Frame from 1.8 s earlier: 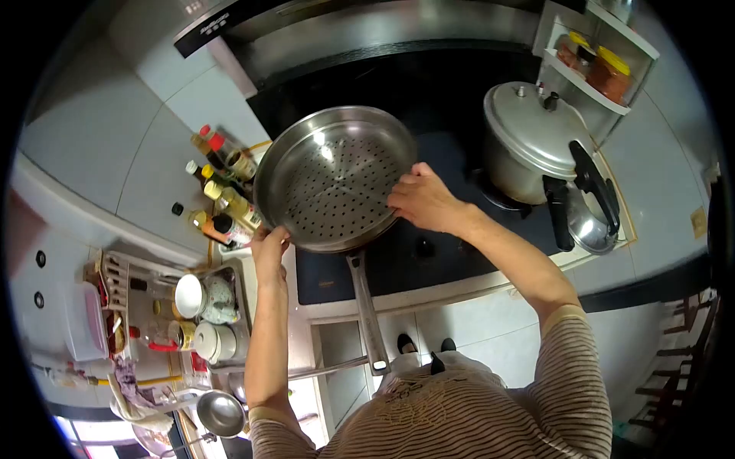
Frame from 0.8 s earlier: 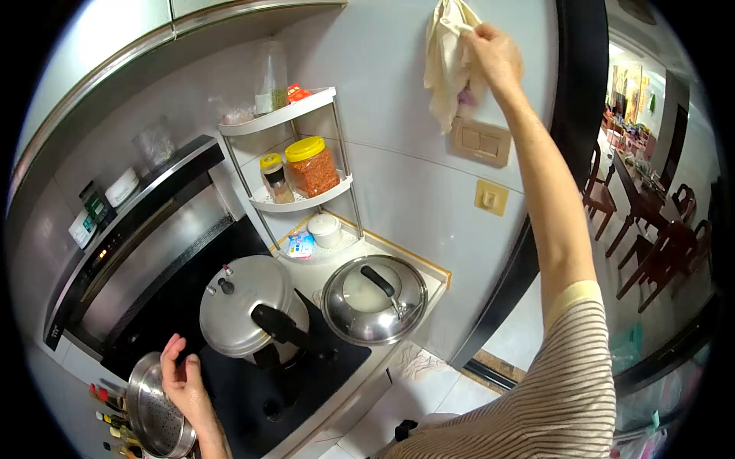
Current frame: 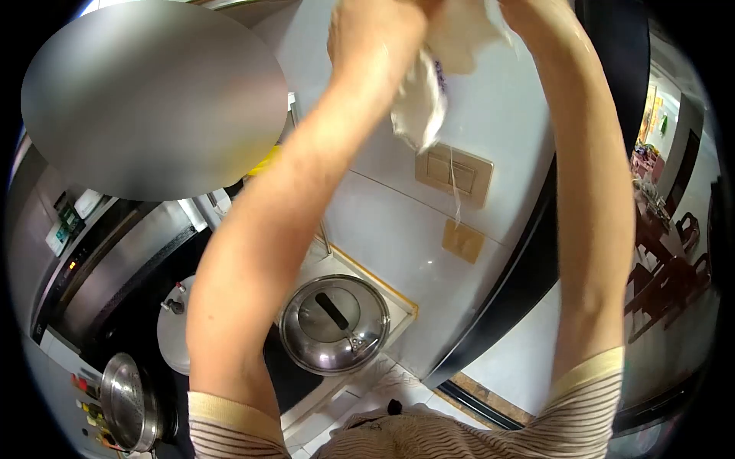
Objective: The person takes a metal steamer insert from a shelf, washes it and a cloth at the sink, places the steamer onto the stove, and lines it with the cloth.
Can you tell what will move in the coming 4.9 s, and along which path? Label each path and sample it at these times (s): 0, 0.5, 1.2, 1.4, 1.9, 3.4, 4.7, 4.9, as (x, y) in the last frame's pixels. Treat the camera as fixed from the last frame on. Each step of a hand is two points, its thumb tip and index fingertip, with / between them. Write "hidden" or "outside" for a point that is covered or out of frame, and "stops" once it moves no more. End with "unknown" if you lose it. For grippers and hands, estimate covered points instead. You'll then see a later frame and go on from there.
cream steamer cloth: (442, 63) (309, 402) outside hidden hidden hidden hidden hidden

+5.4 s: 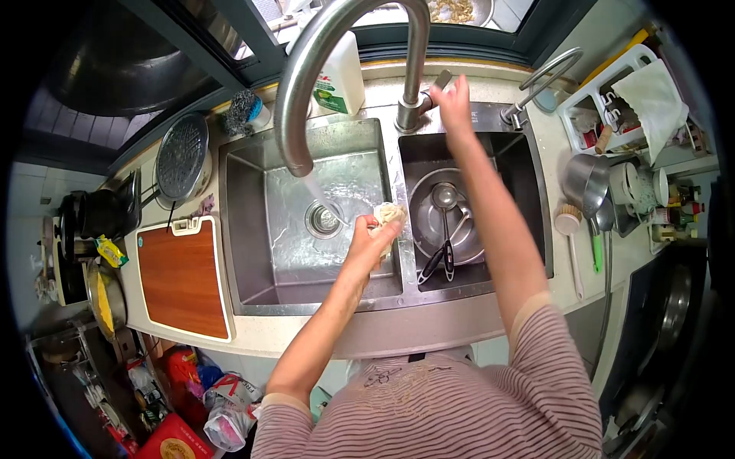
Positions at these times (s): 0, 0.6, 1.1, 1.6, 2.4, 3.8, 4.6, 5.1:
cream steamer cloth: (388, 215) (469, 246) (612, 321) (653, 390) hidden (673, 315) (666, 313) (668, 312)
left hand: (394, 222)/(379, 221) (452, 254)/(450, 229) (590, 274)/(594, 262) (669, 384)/(671, 379) unknown
right hand: (427, 90)/(443, 81) (492, 222)/(485, 221) (638, 334)/(641, 324) (650, 390)/(660, 377) unknown

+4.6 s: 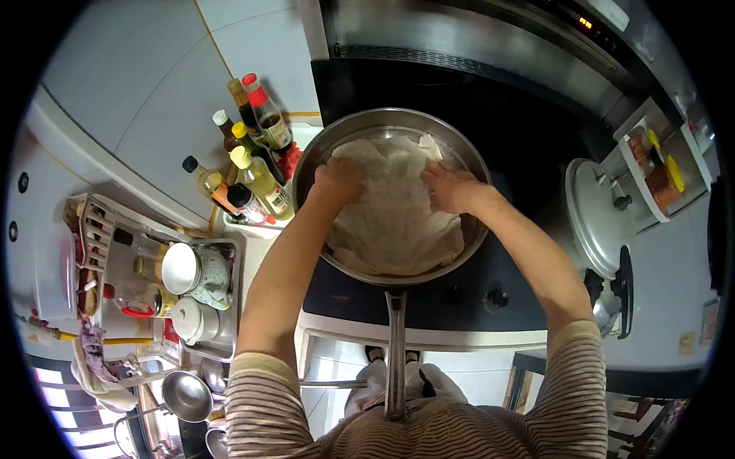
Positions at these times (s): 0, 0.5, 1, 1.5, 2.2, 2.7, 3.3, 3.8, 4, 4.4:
cream steamer cloth: (394, 207) (391, 204) (395, 223) (405, 199) outside outside outside outside outside hidden
left hand: (357, 182)/(354, 173) (367, 182)/(366, 165) (362, 176)/(361, 174) (368, 159)/(391, 152) outside outside outside outside outside outside
right hand: (436, 210)/(427, 174) (439, 238)/(433, 211) (428, 194)/(432, 186) (425, 184)/(417, 168) outside outside outside outside outside outside

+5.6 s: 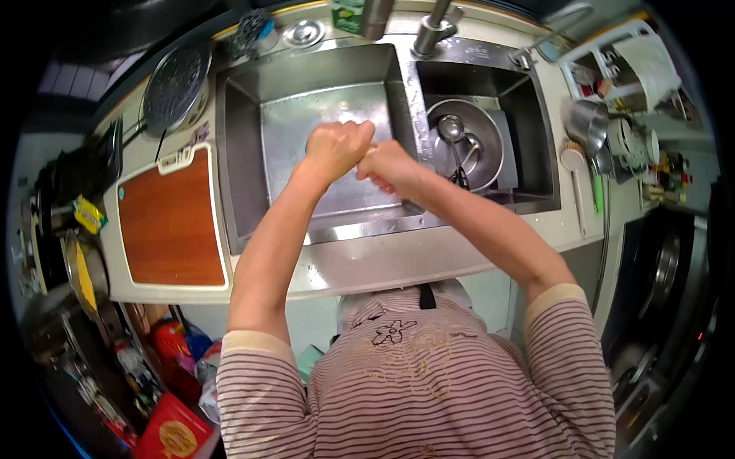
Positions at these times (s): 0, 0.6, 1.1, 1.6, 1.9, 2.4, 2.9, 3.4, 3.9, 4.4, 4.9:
cream steamer cloth: hidden (493, 183) (665, 303) (690, 318) (690, 318) (692, 311) (691, 292) (693, 285) (672, 283) (666, 263) (661, 275)
left hand: (359, 137)/(355, 138) (489, 168)/(487, 170) (678, 284)/(679, 278) (702, 298)/(701, 299) (699, 301)/(701, 299) (696, 297)/(696, 292) (691, 277)/(693, 278) (707, 265)/(708, 268) (668, 267)/(666, 269) (657, 266)/(662, 257) (661, 267)/(665, 258)
right hand: (361, 169)/(363, 167) (512, 182)/(516, 155) (661, 313)/(669, 304) (683, 337)/(688, 330) unknown

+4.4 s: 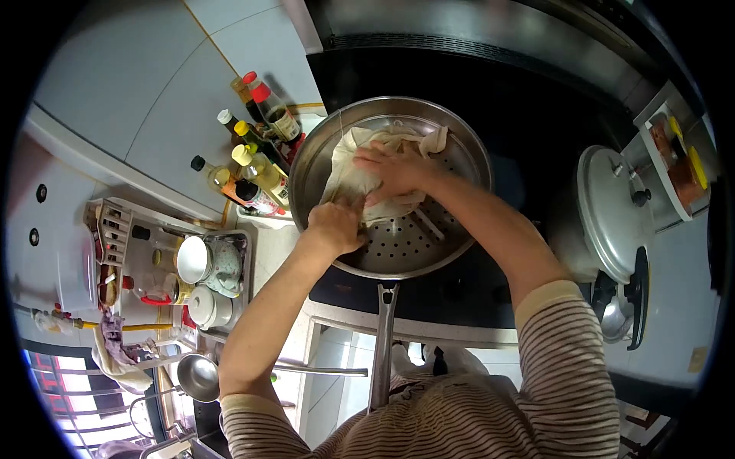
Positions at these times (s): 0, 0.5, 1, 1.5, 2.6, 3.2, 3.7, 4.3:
cream steamer cloth: (379, 174) (398, 201) (389, 184) (441, 169) hidden hidden hidden hidden
left hand: (364, 243)/(359, 202) (383, 201)/(374, 170) (366, 253)/(393, 199) (459, 243)/(472, 199) (608, 444)/(623, 425) (581, 454)/(584, 446) (648, 431)/(649, 425) unknown
right hand: (373, 207)/(361, 163) (431, 233)/(433, 220) (427, 189)/(427, 171) (424, 231)/(426, 217) outside/(517, 452) outside/(601, 455) outside unknown

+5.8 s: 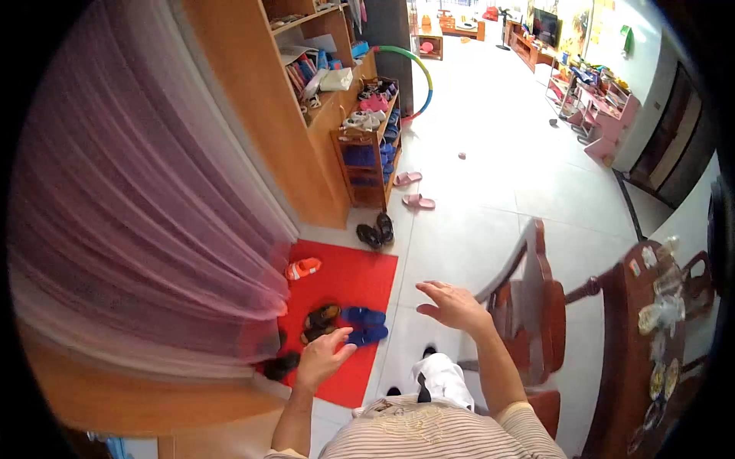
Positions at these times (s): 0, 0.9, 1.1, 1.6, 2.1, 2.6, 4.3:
left hand: (352, 346)/(345, 329) (307, 167)/(299, 171) (305, 161)/(296, 167) (346, 158)/(339, 162) (354, 148)/(350, 159) (371, 205)/(367, 220) unknown
right hand: (418, 308)/(419, 285) (298, 67)/(296, 59) (270, 66)/(267, 60) (247, 73)/(244, 69) (259, 74)/(256, 71) (303, 92)/(297, 90) unknown

